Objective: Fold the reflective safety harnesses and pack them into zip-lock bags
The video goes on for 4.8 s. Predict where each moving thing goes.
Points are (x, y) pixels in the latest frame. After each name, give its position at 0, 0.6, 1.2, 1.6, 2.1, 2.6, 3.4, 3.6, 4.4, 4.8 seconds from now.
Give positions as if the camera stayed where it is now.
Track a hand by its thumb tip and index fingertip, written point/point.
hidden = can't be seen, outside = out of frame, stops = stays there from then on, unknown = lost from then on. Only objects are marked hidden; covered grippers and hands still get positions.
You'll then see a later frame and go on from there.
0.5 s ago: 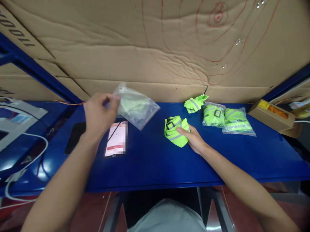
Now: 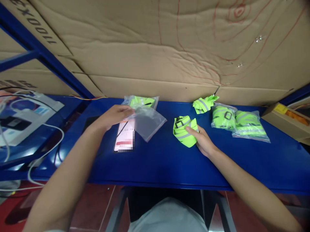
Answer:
neon green reflective harness: (185, 131) (184, 132) (191, 130) (195, 127) (203, 124) (196, 126) (193, 151) (193, 151) (185, 146) (184, 145)
clear zip-lock bag: (148, 122) (114, 105) (172, 117) (163, 130) (168, 134) (162, 134) (172, 133) (175, 133) (174, 129) (168, 122)
left hand: (136, 113)/(131, 115) (103, 105)/(99, 108) (161, 135)/(149, 110) (165, 150)/(176, 121) (182, 153)/(185, 128) (171, 138)/(182, 139) (178, 142)/(184, 142) (178, 143)/(184, 143) (179, 135)/(178, 139) (174, 126)/(168, 131)
right hand: (186, 127)/(183, 125) (184, 128)/(182, 125) (188, 125)/(189, 122) (193, 120)/(193, 119) (205, 115)/(198, 113) (199, 115)/(189, 119) (200, 162)/(183, 136) (197, 165)/(184, 138) (184, 157)/(178, 131) (182, 154)/(178, 135)

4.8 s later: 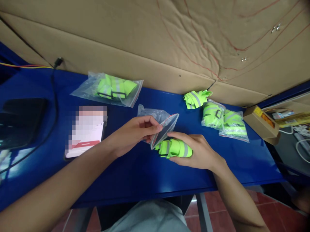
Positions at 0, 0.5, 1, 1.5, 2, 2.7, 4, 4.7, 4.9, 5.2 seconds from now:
neon green reflective harness: (173, 149) (173, 151) (169, 154) (169, 155) (168, 154) (173, 154) (180, 138) (178, 146) (178, 141) (176, 136)
clear zip-lock bag: (158, 123) (155, 119) (149, 118) (155, 116) (157, 123) (159, 120) (141, 127) (141, 131) (142, 129) (139, 128)
left hand: (164, 126)/(155, 131) (163, 128)/(159, 129) (167, 134)/(163, 134) (165, 135)/(164, 136) (160, 125)/(158, 122) (158, 133)/(163, 125) (172, 153)/(172, 118) (171, 160)/(177, 127) (171, 152)/(176, 123) (173, 152)/(171, 117)
right hand: (171, 159)/(167, 137) (171, 163)/(165, 133) (166, 165)/(165, 130) (166, 165)/(165, 130) (166, 165)/(160, 137) (169, 161)/(161, 140) (177, 136)/(179, 124) (174, 141)/(174, 131) (178, 134)/(179, 126) (177, 143)/(178, 119)

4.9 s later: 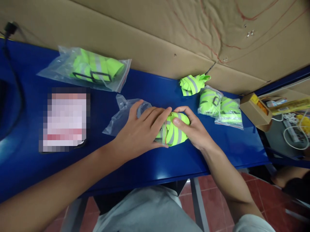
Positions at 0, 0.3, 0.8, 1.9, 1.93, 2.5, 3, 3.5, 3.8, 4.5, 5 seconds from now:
neon green reflective harness: (173, 129) (170, 124) (166, 120) (163, 138) (163, 138) (130, 121) (142, 151) (144, 155) (142, 145) (146, 149) (147, 156)
clear zip-lock bag: (132, 117) (128, 116) (124, 114) (124, 125) (124, 126) (129, 122) (143, 151) (144, 151) (141, 142) (146, 146) (147, 152)
left hand: (166, 141)/(170, 109) (167, 140)/(164, 103) (162, 130)/(161, 101) (162, 145)/(177, 112) (162, 146)/(177, 113) (166, 133)/(187, 120) (167, 144)/(167, 120) (159, 121)/(155, 126) (149, 111)/(149, 113) (157, 120)/(156, 113) (161, 129)/(161, 118)
right hand: (172, 121)/(174, 113) (171, 131)/(172, 105) (162, 126)/(171, 109) (160, 142)/(155, 131) (160, 143)/(155, 135) (165, 136)/(151, 130) (159, 163)/(148, 139) (167, 140)/(172, 134) (174, 120)/(177, 119) (170, 124)/(174, 130) (167, 128)/(172, 133)

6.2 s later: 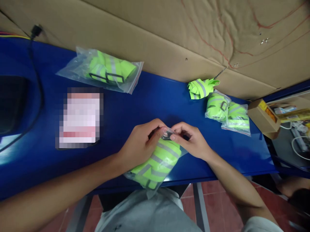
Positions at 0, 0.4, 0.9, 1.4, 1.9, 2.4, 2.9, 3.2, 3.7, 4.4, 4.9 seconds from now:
neon green reflective harness: (157, 162) (158, 165) (158, 163) (155, 166) (162, 153) (175, 112) (155, 85) (153, 83) stops
clear zip-lock bag: (157, 161) (158, 164) (157, 163) (154, 165) (161, 151) (176, 111) (157, 86) stops
left hand: (167, 129)/(168, 135) (170, 133)/(169, 139) (169, 132)/(167, 135) (171, 138)/(169, 139) (165, 121)/(169, 124) (159, 118)/(157, 98) (150, 142)/(164, 137) (56, 92)/(74, 84) (159, 124)/(163, 123) (159, 128)/(163, 128) (157, 128)/(161, 127)
right hand: (170, 136)/(171, 135) (170, 141)/(171, 140) (171, 137)/(173, 136) (171, 141)/(174, 141) (179, 131)/(181, 132) (201, 108)/(196, 112) (168, 98)/(171, 98) (194, 102)/(191, 99) (223, 100)/(227, 93) (207, 106)/(219, 96) (206, 106)/(217, 97)

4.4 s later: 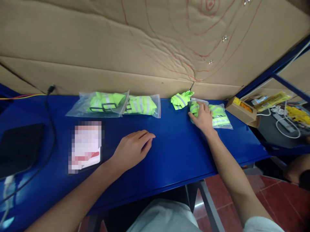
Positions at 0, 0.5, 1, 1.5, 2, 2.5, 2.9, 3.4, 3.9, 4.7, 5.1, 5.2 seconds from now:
neon green reflective harness: (181, 99) (181, 99) (181, 99) (165, 144) (152, 134) (157, 156) (160, 150) (156, 150) (158, 152) (157, 151) (155, 157) (161, 154)
left hand: (150, 139)/(154, 138) (149, 139)/(153, 138) (139, 128)/(141, 127) (162, 151)/(163, 132) (144, 123)/(151, 125) (156, 134)/(158, 147) (165, 154)/(166, 138) (161, 148)/(158, 150) (164, 159)/(164, 138) (167, 154)/(165, 150) (165, 153)/(164, 156) (166, 157)/(167, 162)
right hand: (190, 112)/(197, 102) (189, 112)/(196, 103) (178, 98)/(190, 91) (170, 131)/(170, 120) (157, 151)/(152, 134) (162, 158)/(155, 138) (167, 133)/(166, 129) (161, 155)/(159, 126) (169, 127)/(165, 126) (164, 136)/(165, 126) (160, 147)/(159, 132) (166, 134)/(167, 133)

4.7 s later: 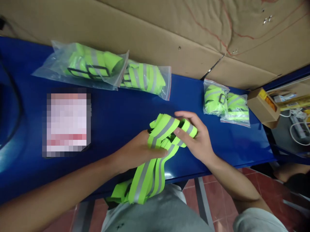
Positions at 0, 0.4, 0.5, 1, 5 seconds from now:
neon green reflective harness: (161, 145) (158, 152) (166, 149) (163, 152) (179, 133)
left hand: (174, 152)/(171, 144) (172, 150)/(170, 152) (173, 156)/(172, 159) (173, 145)/(169, 128) (132, 152)/(138, 133)
right hand: (175, 129)/(177, 115) (167, 142)/(166, 121) (176, 126)/(177, 124) (165, 140)/(170, 119) (222, 137)/(223, 126)

